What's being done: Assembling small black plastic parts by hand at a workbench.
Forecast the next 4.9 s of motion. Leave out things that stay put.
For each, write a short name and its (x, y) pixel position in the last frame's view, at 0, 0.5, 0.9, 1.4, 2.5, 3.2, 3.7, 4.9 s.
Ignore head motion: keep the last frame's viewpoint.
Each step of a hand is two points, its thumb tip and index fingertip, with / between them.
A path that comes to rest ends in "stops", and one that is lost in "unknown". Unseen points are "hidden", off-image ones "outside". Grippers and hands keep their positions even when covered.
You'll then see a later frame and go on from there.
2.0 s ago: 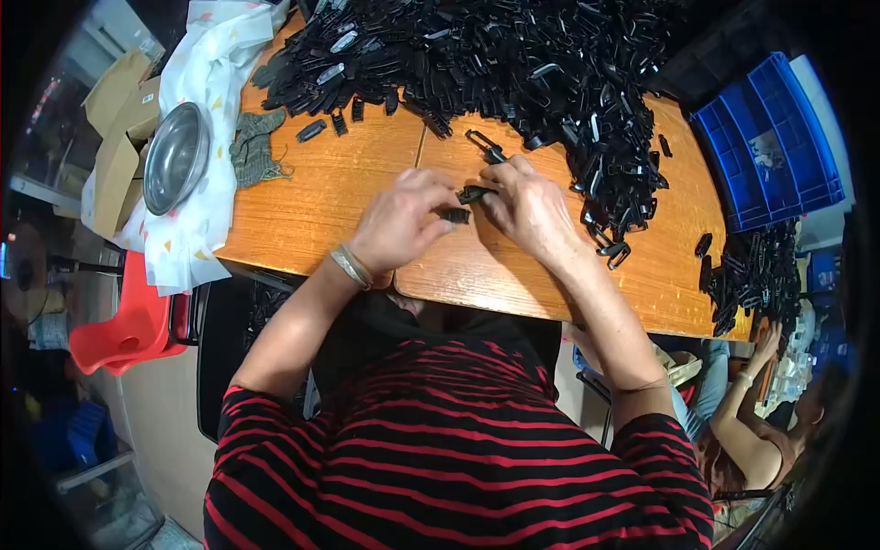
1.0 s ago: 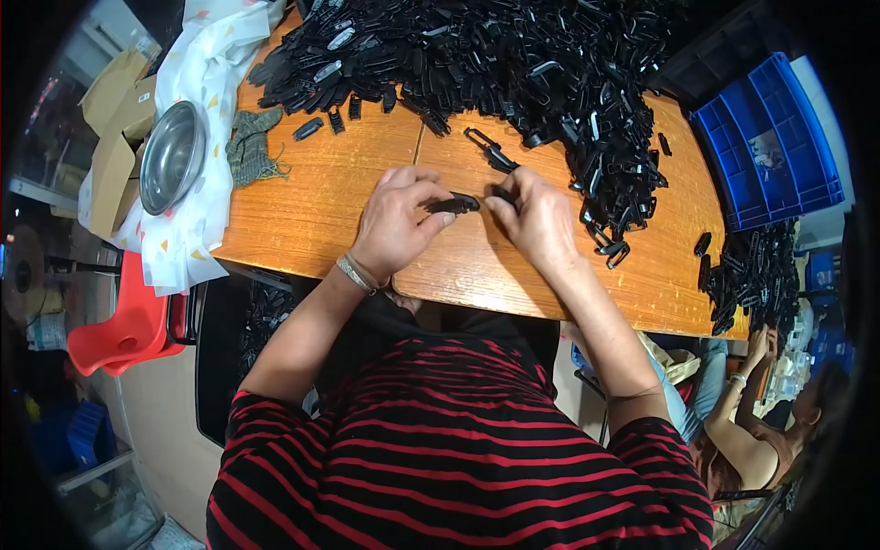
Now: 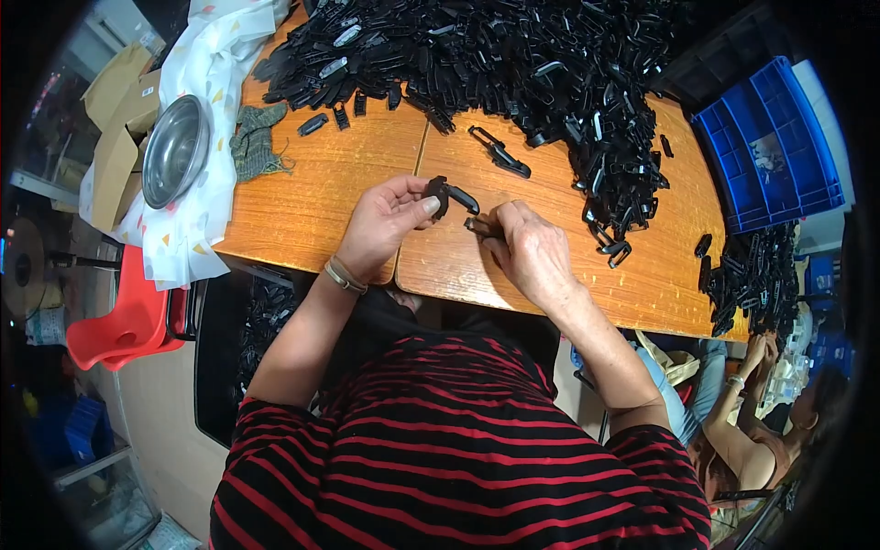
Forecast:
black plastic cover: (436, 194) (447, 194) (449, 203) (430, 260) hidden hidden hidden hidden
black plastic loop frame: (481, 227) (469, 195) (466, 210) hidden hidden hidden hidden hidden
black plastic loop frame: (463, 198) (463, 198) (463, 198) (463, 198) (447, 217) (414, 170) (416, 174) hidden
black plastic cover: (314, 124) (314, 124) (314, 124) (314, 124) (319, 121) (390, 167) (400, 172) (386, 222)
left hand: (433, 201)/(438, 190) (438, 206)/(444, 184) (444, 217)/(448, 191) (423, 228)/(433, 255) (320, 126)/(313, 111) (390, 174)/(394, 154) (398, 184)/(401, 160) (369, 198)/(392, 215)
right hand: (490, 240)/(497, 222) (470, 211)/(478, 192) (459, 224)/(468, 207) (409, 271)/(427, 236) (455, 225)/(467, 219) (421, 187)/(424, 162) (420, 188)/(422, 165) (376, 236)/(380, 195)

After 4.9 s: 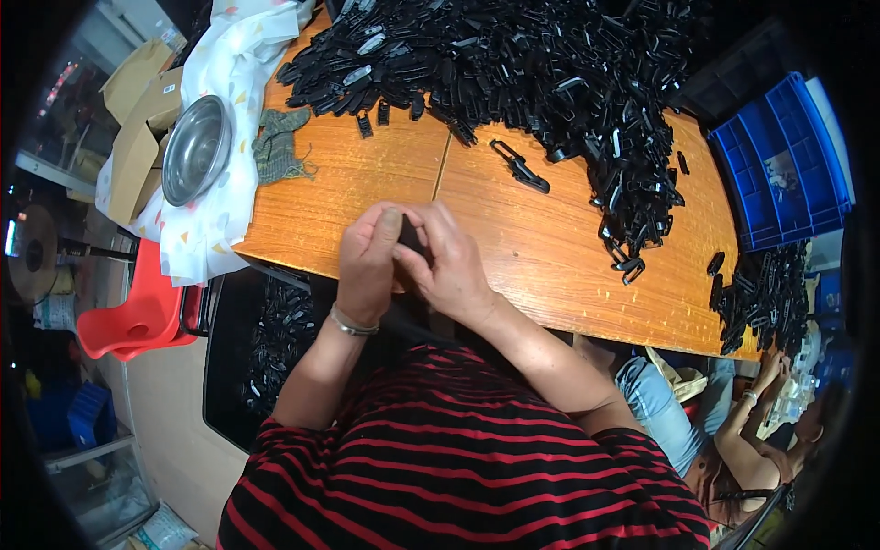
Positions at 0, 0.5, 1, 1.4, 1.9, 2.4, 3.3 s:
black plastic loop frame: (529, 176) (523, 173) (477, 202) (474, 207) (465, 167) (444, 186) hidden
black plastic cover: (364, 125) (364, 125) (368, 135) (384, 165) (415, 179) (428, 180) (392, 245)
left hand: (392, 208)/(414, 226) (306, 208)/(305, 206) (360, 134)/(368, 120) (385, 175)/(380, 158) (413, 183)/(417, 167) (422, 191)/(427, 170) (383, 217)/(404, 243)
right hand: (397, 246)/(403, 206) (526, 181)/(534, 168) (488, 203)/(491, 198) (482, 211)/(480, 198) (471, 173)/(473, 152) (441, 197)/(447, 178) (376, 266)/(394, 223)

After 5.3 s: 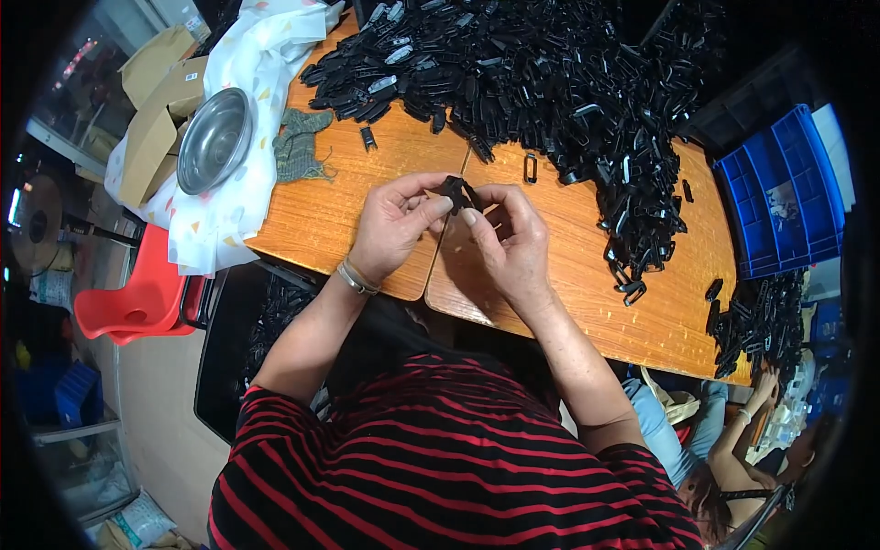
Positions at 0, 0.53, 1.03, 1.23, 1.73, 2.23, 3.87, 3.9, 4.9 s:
black plastic loop frame: (470, 197) (462, 216) hidden hidden hidden hidden hidden hidden hidden
black plastic loop frame: (529, 168) (529, 168) (529, 168) (529, 168) (522, 168) (496, 210) (481, 198) (481, 198) hidden
black plastic cover: (452, 191) (449, 207) (418, 251) hidden hidden hidden hidden hidden hidden
black plastic cover: (369, 137) (369, 137) (369, 137) (369, 137) (370, 138) (370, 138) (462, 189) (462, 189) hidden
left hand: (446, 199)/(454, 177) (452, 217)/(460, 188) (414, 222)/(430, 250) (338, 289)/(335, 285) (379, 131)/(357, 128) (374, 142)/(357, 138) (450, 200)/(458, 178) (451, 201)/(458, 178) (331, 266)/(334, 265)
right hand: (467, 213)/(476, 195) (455, 231)/(465, 208) (401, 272)/(421, 237) (434, 262)/(442, 234) (522, 175)/(533, 162) (499, 216)/(508, 213) (471, 210)/(476, 189) (471, 210)/(475, 190) (469, 231)/(478, 202)

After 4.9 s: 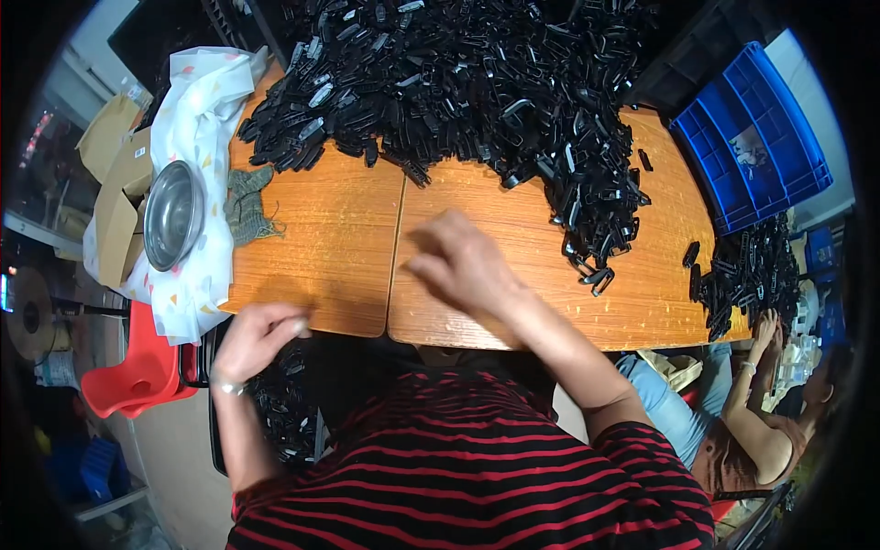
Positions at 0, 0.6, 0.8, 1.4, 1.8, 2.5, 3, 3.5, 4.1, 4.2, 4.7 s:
black plastic cover: hidden hidden hidden (377, 227) (386, 247) (403, 270) (397, 254) (405, 252) (395, 297) (382, 305) hidden
black plastic loop frame: hidden hidden hidden (453, 230) (460, 245) (452, 259) (458, 252) (424, 256) hidden hidden hidden
left hand: (297, 320)/(301, 317) (405, 185)/(422, 141) (405, 177)/(426, 144) (367, 238)/(379, 209) (369, 250)/(381, 238) (390, 280)/(408, 261) (393, 261)/(400, 245) (401, 264)/(405, 243) (378, 277)/(401, 290) (364, 280)/(390, 299) (333, 317)/(334, 294)
right hand: (419, 259)/(422, 229) (501, 169)/(498, 138) (482, 177)/(478, 149) (477, 216)/(471, 204) (474, 244)/(462, 230) (465, 264)/(462, 250) (463, 262)/(466, 245) (421, 269)/(425, 253) (383, 317)/(393, 281) (372, 325)/(385, 289) (481, 220)/(472, 203)

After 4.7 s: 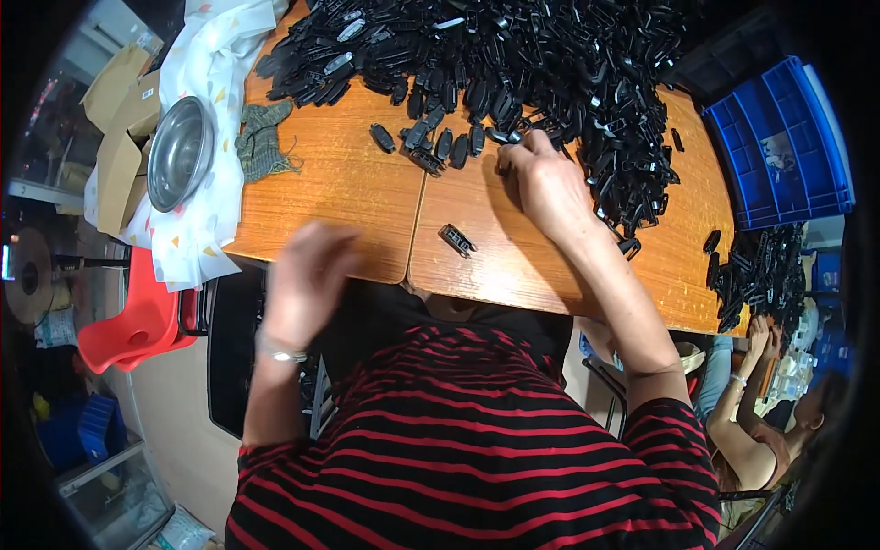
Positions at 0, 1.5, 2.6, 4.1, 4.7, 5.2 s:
black plastic cover: (458, 241) (433, 200) (430, 236) hidden hidden hidden
black plastic loop frame: (503, 166) (456, 201) hidden hidden hidden hidden
black plastic cover: (428, 162) (428, 162) (428, 162) (424, 176) (429, 182) (427, 215)
black plastic loop frame: (534, 176) (534, 176) (534, 176) (445, 176) (448, 188) hidden
left hand: (351, 258)/(355, 233) (425, 210)/(425, 188) (408, 214)/(429, 221) (420, 185)/(419, 164) (423, 193)/(428, 170) (411, 200)/(430, 201)
right hand: (515, 172)/(508, 153) (449, 213)/(454, 194) (407, 249)/(415, 210) (452, 183)/(453, 159) (445, 197)/(447, 174) (414, 233)/(425, 192)

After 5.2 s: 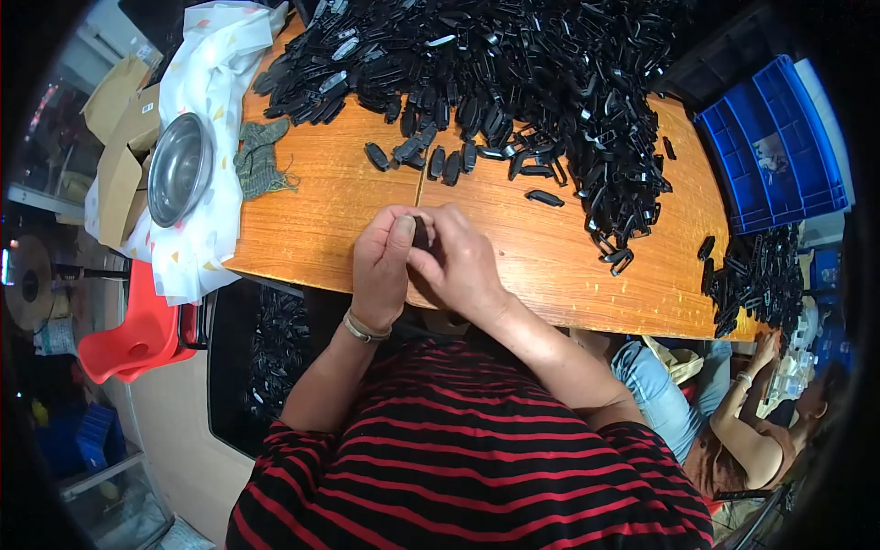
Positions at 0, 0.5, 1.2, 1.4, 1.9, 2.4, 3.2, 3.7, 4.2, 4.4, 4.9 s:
black plastic loop frame: (545, 198) (545, 198) (539, 201) (507, 206) (475, 197) (462, 223) hidden hidden hidden hidden hidden
black plastic cover: (436, 164) (436, 164) (446, 169) (457, 169) (458, 193) (446, 212) hidden hidden hidden hidden hidden
black plastic cover: (452, 168) (452, 168) (452, 168) (452, 168) (452, 168) (452, 168) (452, 168) (465, 172) (472, 186) (477, 189) (490, 187)
black plastic loop frame: (536, 170) (536, 170) (536, 170) (536, 170) (536, 170) (536, 170) (536, 170) (531, 189) (518, 203) (518, 205) (510, 195)
left hand: (404, 217)/(422, 218) (286, 274)/(285, 266) (429, 161)/(434, 155) (443, 178)/(448, 160) (447, 200)/(453, 177) (448, 222)/(453, 201) (290, 311)/(292, 311) (450, 173)/(458, 159) (455, 186)/(457, 171) (466, 184)/(468, 171) (484, 198)/(487, 179)
right hand: (407, 250)/(417, 209) (481, 223)/(488, 204) (533, 219)/(549, 204) (506, 221)/(516, 198) (471, 212)/(480, 192) (454, 236)/(463, 213) (460, 234)/(466, 208) (535, 193)/(543, 181) (518, 216)/(535, 213) (521, 216)/(532, 212) (503, 209)/(512, 189)

